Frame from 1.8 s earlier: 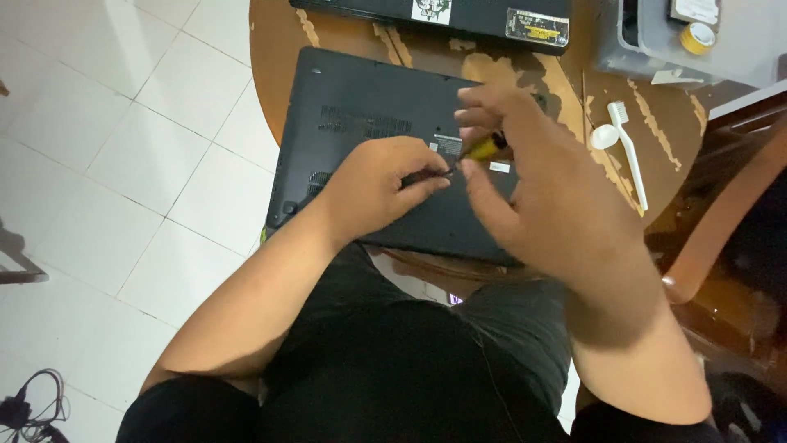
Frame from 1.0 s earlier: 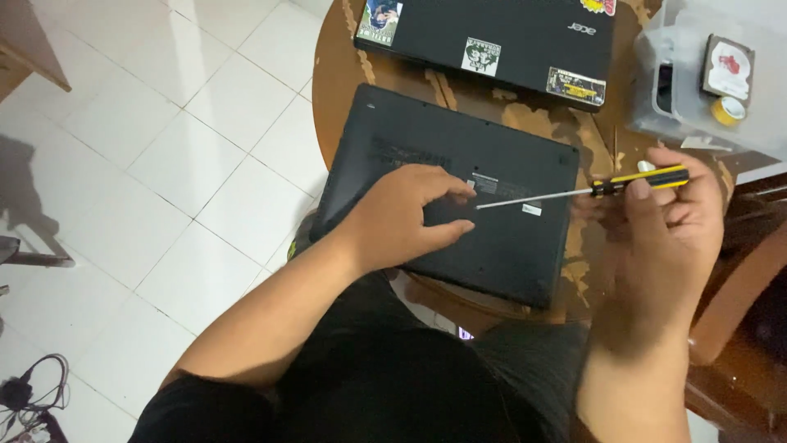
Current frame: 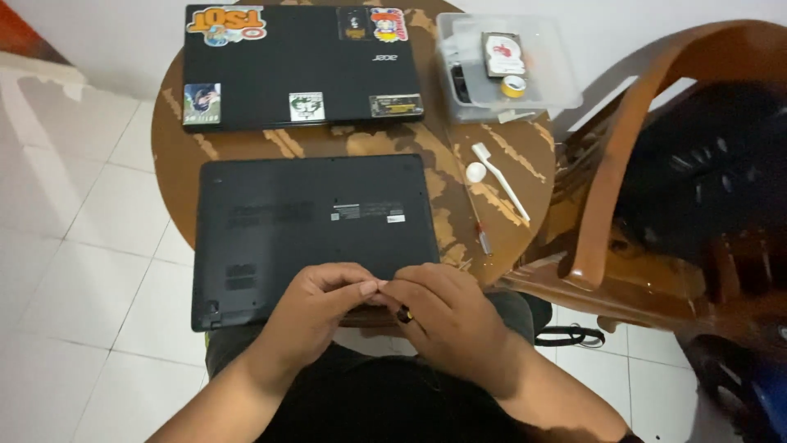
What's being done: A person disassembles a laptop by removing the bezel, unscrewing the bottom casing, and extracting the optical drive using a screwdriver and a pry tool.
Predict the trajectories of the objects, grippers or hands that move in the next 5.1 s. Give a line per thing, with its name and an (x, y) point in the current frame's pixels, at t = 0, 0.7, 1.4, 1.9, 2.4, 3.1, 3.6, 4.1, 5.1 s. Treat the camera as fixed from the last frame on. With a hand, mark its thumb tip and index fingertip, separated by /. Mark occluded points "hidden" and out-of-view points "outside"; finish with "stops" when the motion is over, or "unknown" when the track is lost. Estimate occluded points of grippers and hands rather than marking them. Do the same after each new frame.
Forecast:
yellow and black screwdriver: (403, 315) (497, 167) (452, 257) (438, 258) (431, 256) (460, 270) (468, 291) (486, 292) (496, 248)
plain black laptop: (315, 237) (315, 237) (308, 232) (300, 228) (298, 228) (298, 229) stops
silver optical drive: hidden hidden hidden hidden (420, 242) (430, 254) (433, 252) stops
left hand: (374, 281)/(387, 296) (383, 331)/(371, 254) (351, 328)/(358, 264) stops
right hand: (392, 299)/(386, 291) (488, 165)/(487, 163) (427, 257)/(438, 232) (418, 266)/(428, 217) (414, 264)/(433, 219) (437, 266)/(451, 239) (442, 292)/(459, 254) (455, 281)/(472, 255) (469, 241)/(482, 228)

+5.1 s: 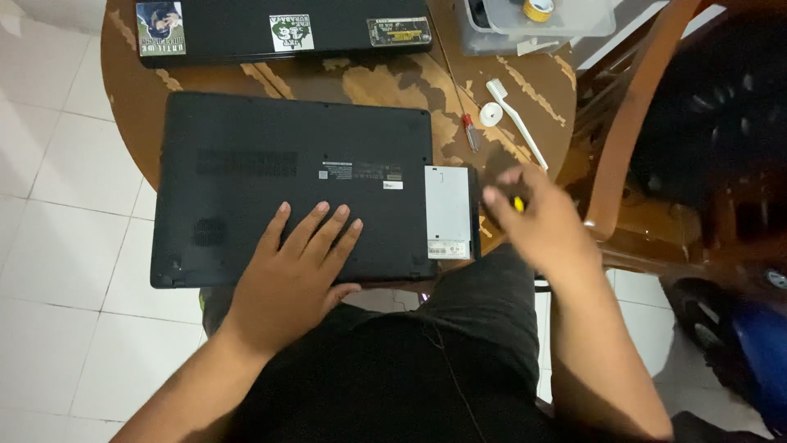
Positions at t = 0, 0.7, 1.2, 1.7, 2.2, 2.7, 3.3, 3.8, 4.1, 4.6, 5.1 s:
yellow and black screwdriver: (518, 203) (532, 254) (601, 257) (602, 266) (608, 262) (615, 258) (598, 248) (596, 265) (594, 275) (554, 259) (547, 254)
silver optical drive: (450, 213) (465, 215) (520, 207) (497, 195) (459, 333) (474, 300) (463, 292) (518, 283) (543, 227) (494, 217) (481, 216)
left hand: (358, 287)/(361, 228) (360, 286)/(362, 228) (363, 298)/(360, 228) (413, 245)/(421, 223) (386, 289)/(391, 291) (373, 287)/(405, 275) (381, 282)/(391, 274) (351, 261)/(379, 230) (384, 250)/(372, 194) (383, 268)/(367, 203) (333, 251)/(318, 219)
right hand: (489, 196)/(501, 181) (497, 250)/(503, 238) (562, 242)/(568, 228) (554, 253)/(556, 227) (529, 311)/(551, 300) (551, 282)/(557, 282) (549, 272)/(542, 266) (587, 255)/(558, 217) (560, 266)/(573, 247) (524, 247)/(524, 248) (517, 242)/(517, 245)

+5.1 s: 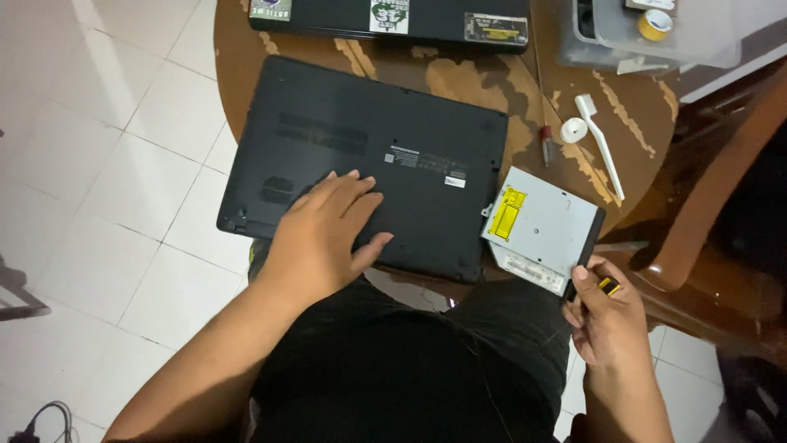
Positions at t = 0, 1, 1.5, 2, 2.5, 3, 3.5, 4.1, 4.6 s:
yellow and black screwdriver: (606, 285) (586, 270) (569, 250) (542, 250) (540, 258) (498, 285) (489, 281) (600, 169) (595, 131)
plain black laptop: (366, 167) (367, 165) (373, 165) (373, 164) (370, 168) (377, 171) (378, 170) (370, 174) (388, 179)
silver optical drive: (541, 230) (522, 225) (519, 219) (509, 220) (504, 226) (490, 218) hidden hidden hidden
left hand: (387, 232)/(379, 198) (384, 204)/(372, 200) (291, 179)/(261, 129) (284, 169)/(239, 124) (284, 170)/(245, 122) (288, 168)/(245, 131) (292, 173)/(246, 134) (291, 181)/(245, 142) (295, 216)/(256, 160)
right hand: (575, 265)/(574, 269) (541, 242)/(561, 212) (546, 237)/(563, 205) (520, 237)/(532, 210) (513, 247)/(520, 214) (473, 262)/(493, 222) (458, 259)/(488, 228) (584, 163)/(578, 151) (583, 127)/(581, 124)

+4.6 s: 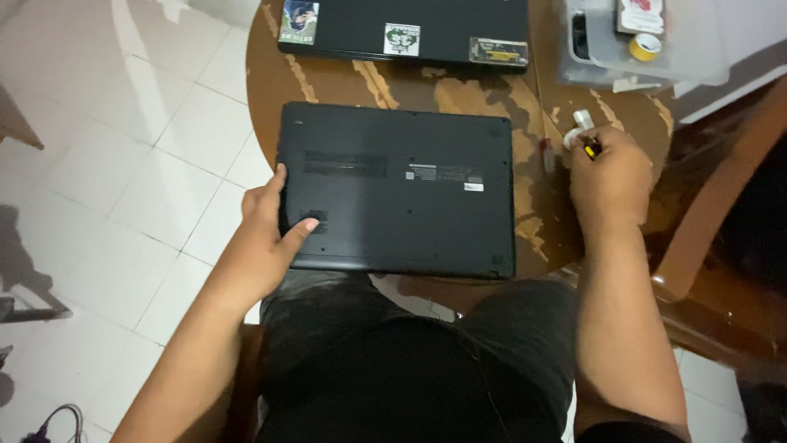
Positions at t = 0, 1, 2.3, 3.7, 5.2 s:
yellow and black screwdriver: (592, 148) (568, 220) (570, 295) (451, 240) hidden
left hand: (309, 219)/(276, 169) (409, 276)/(420, 242) (409, 276)/(420, 257) (411, 270)/(426, 246) (443, 253)/(450, 258)
right hand: (580, 143)/(578, 141) (545, 205)/(558, 207) (572, 316)/(570, 285) (474, 268)/(460, 241) (504, 261)/(443, 246)

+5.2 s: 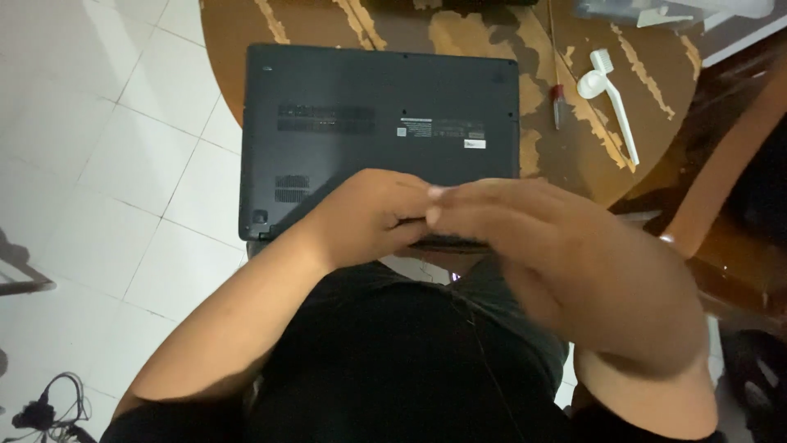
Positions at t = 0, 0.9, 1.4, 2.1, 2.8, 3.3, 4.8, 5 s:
yellow and black screwdriver: hidden (446, 211) (440, 204) (442, 225) (497, 206) outside outside outside
plain black laptop: (381, 145) (381, 145) (381, 145) (381, 145) (381, 145) (376, 149) (433, 154) (433, 154)
tiny screw: hidden hidden hidden hidden hidden hidden (649, 175) (646, 203)
left hand: (441, 225)/(448, 230) (449, 222)/(450, 219) (434, 220)/(435, 229) (446, 225)/(453, 230) (437, 233)/(462, 199) (392, 248)/(422, 227) (583, 151)/(586, 159) (569, 177)/(571, 187)
right hand: (513, 237)/(442, 221) (488, 208)/(432, 185) (472, 226)/(451, 174) (456, 234)/(440, 202) (479, 217)/(490, 183) outside outside outside

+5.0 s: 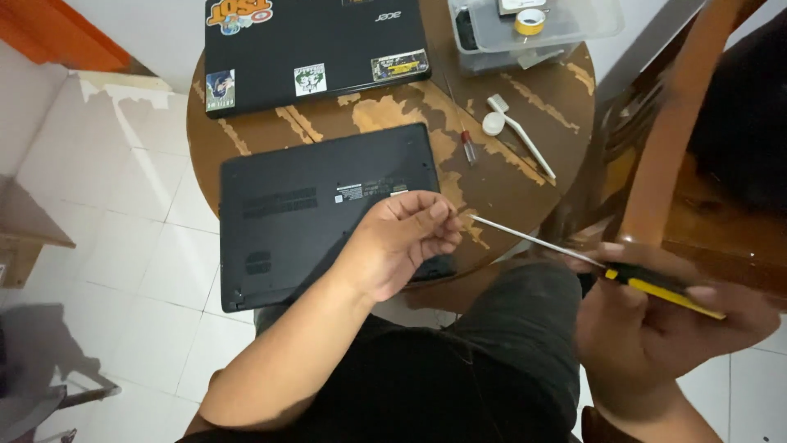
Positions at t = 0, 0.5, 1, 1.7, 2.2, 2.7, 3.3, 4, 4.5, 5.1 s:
yellow and black screwdriver: (611, 272) (593, 289) (586, 288) (601, 256) (525, 244) (368, 210) (338, 206) (323, 206) (283, 214) (301, 213)
plain black laptop: (334, 214) (334, 214) (334, 214) (334, 214) (323, 217) stops
tiny screw: (472, 217) (460, 229) (462, 227) (464, 221) (413, 237) (314, 233) (302, 235) hidden hidden hidden
left hand: (442, 208)/(451, 215) (447, 224)/(457, 228) (451, 223)/(458, 228) (438, 212)/(455, 208) (333, 238)/(330, 200) (342, 262)/(332, 213) (342, 265)/(328, 212) (315, 235)/(330, 227) (315, 232)/(324, 239) (316, 231)/(326, 233)
right hand: (619, 269)/(689, 297) (609, 292)/(674, 316) (603, 287)/(667, 317) (623, 263)/(675, 270) (540, 244)/(582, 245) (380, 214)/(384, 192) (348, 204)/(348, 185) (309, 218)/(328, 181) (297, 211)/(268, 194) (289, 227)/(274, 185)

